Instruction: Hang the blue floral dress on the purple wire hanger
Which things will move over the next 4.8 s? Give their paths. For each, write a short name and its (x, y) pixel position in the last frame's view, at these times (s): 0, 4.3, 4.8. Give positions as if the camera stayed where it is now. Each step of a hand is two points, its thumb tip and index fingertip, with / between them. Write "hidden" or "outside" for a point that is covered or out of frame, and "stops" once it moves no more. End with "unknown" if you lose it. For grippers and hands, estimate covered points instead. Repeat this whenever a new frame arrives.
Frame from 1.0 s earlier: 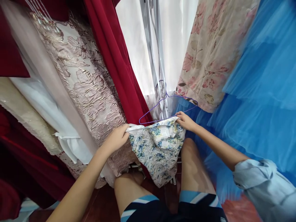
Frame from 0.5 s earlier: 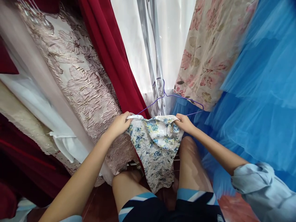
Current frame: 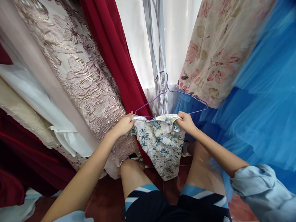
purple wire hanger: (169, 102) hidden (162, 106)
right hand: (177, 119)/(181, 123) (165, 193)/(166, 192) unknown

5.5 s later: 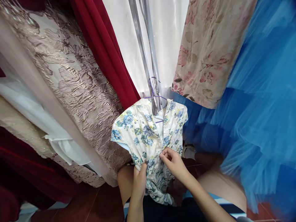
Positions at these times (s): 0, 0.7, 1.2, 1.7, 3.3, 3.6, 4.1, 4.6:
blue floral dress: (152, 143) (161, 138) (162, 137) (168, 129) (162, 131) (167, 145) (170, 172) (172, 157)
left hand: (146, 161)/(144, 153) (166, 158)/(172, 157) (169, 155)/(173, 153) (157, 98)/(155, 99) unknown
right hand: (161, 155)/(162, 157) (168, 158)/(173, 163) (170, 154)/(170, 157) (174, 157)/(177, 162) (157, 139)/(157, 144) (166, 154)/(166, 158) (166, 145)/(165, 148) (171, 120)/(170, 123)

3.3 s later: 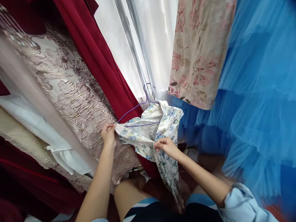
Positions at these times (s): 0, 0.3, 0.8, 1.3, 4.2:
blue floral dress: (160, 136) (166, 149) (169, 177) (171, 161) (164, 134)
purple wire hanger: (148, 113) (148, 113) (148, 113) (148, 113) (146, 100)
right hand: (156, 144)/(155, 149) (166, 158)/(166, 162) (164, 150)/(163, 153) (168, 124)/(167, 127) unknown

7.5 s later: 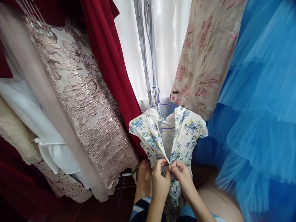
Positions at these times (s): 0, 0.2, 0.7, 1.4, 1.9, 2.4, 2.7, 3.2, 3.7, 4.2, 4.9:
blue floral dress: (169, 147) (169, 144) (165, 144) (168, 147) (163, 140) (172, 147) (177, 143) (179, 153) (184, 173) (167, 163) (151, 154)
left hand: (167, 168)/(167, 162) (168, 166)/(168, 164) (171, 168)/(172, 168) (159, 115)/(160, 116) (123, 110)/(124, 111) (135, 145)/(135, 146) (147, 146)/(149, 148) (171, 152)/(179, 145) (175, 161)/(179, 159) (137, 156)/(138, 157) (123, 124)/(125, 125)
right hand: (169, 166)/(173, 172) (168, 163)/(170, 169) (160, 116)/(162, 120) (162, 118)/(163, 121) (164, 139)/(166, 141) (173, 155)/(176, 159) (175, 152)/(177, 149) (175, 159)/(172, 155) (178, 168)/(178, 164) (177, 130)/(177, 129) (167, 132)/(170, 134)

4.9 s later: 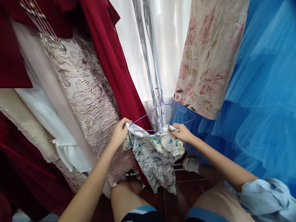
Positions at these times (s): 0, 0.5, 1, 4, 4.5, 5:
blue floral dress: (156, 154) (154, 155) (165, 151) hidden hidden (157, 152)
purple wire hanger: (163, 116) (163, 116) (163, 116) hidden hidden (157, 115)
left hand: (129, 125)/(130, 125) (118, 129)/(120, 129) (128, 126)/(129, 125) unknown

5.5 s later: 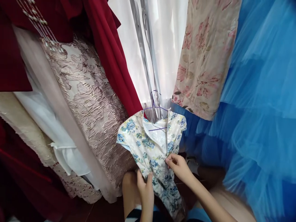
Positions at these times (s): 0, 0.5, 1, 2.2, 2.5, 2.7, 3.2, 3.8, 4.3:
blue floral dress: (155, 154) (162, 148) (160, 145) (159, 146) (162, 145) (167, 146) (177, 174) (179, 167) (155, 155)
left hand: (151, 172)/(145, 164) (164, 170)/(165, 176) (169, 171)/(170, 177) (136, 107)/(137, 112) (123, 122)/(123, 126) (130, 134)/(131, 137) (160, 143)/(162, 146) (155, 166)/(155, 169) (118, 133)/(122, 131)
right hand: (166, 160)/(168, 166) (162, 168)/(165, 175) (157, 123)/(158, 127) (160, 139)/(164, 143) (164, 147)/(167, 151) (164, 151)/(167, 154) (161, 170)/(159, 161) (187, 133)/(187, 135) (171, 128)/(172, 131)

